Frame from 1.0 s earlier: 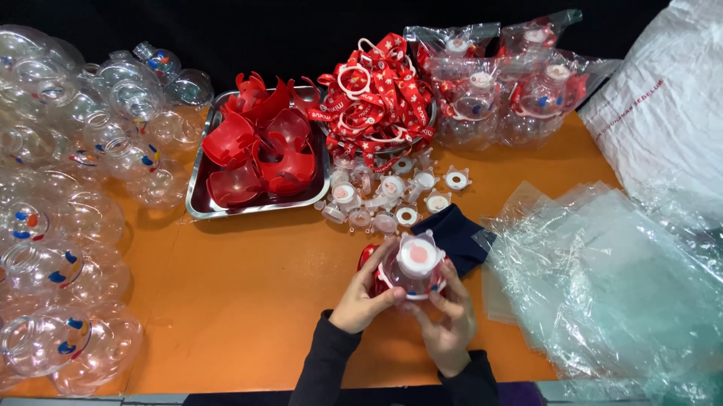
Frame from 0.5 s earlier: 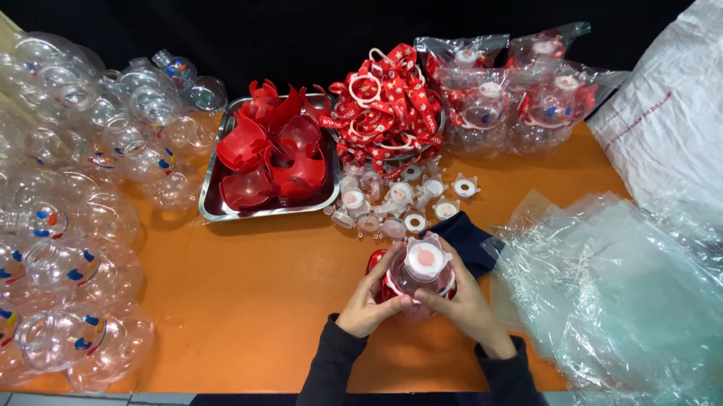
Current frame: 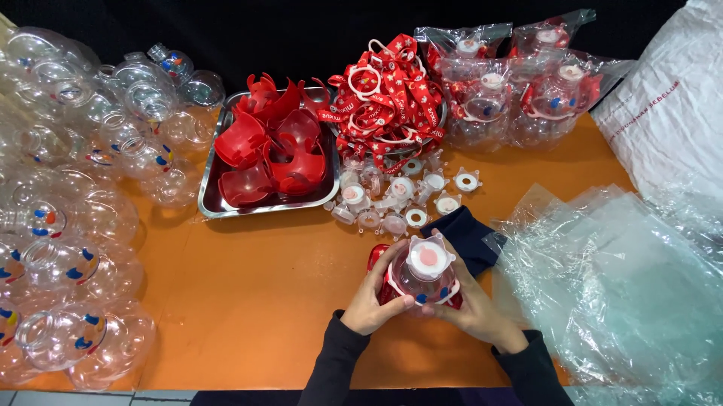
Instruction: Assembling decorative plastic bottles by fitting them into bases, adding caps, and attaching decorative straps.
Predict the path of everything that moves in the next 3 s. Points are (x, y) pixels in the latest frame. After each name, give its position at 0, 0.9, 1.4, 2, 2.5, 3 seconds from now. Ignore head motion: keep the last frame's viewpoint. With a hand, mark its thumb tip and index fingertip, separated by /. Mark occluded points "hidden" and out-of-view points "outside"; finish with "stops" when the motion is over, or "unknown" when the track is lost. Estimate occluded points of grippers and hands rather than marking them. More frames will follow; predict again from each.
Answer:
left hand: (413, 298)/(406, 242) (420, 302)/(402, 238) (422, 302)/(391, 243) (391, 285)/(387, 258) (390, 267)/(374, 293) (387, 263)/(373, 281)
right hand: (421, 307)/(436, 236) (424, 300)/(439, 234) (431, 305)/(446, 243) (417, 314)/(436, 249) (423, 309)/(443, 253) (422, 316)/(444, 255)

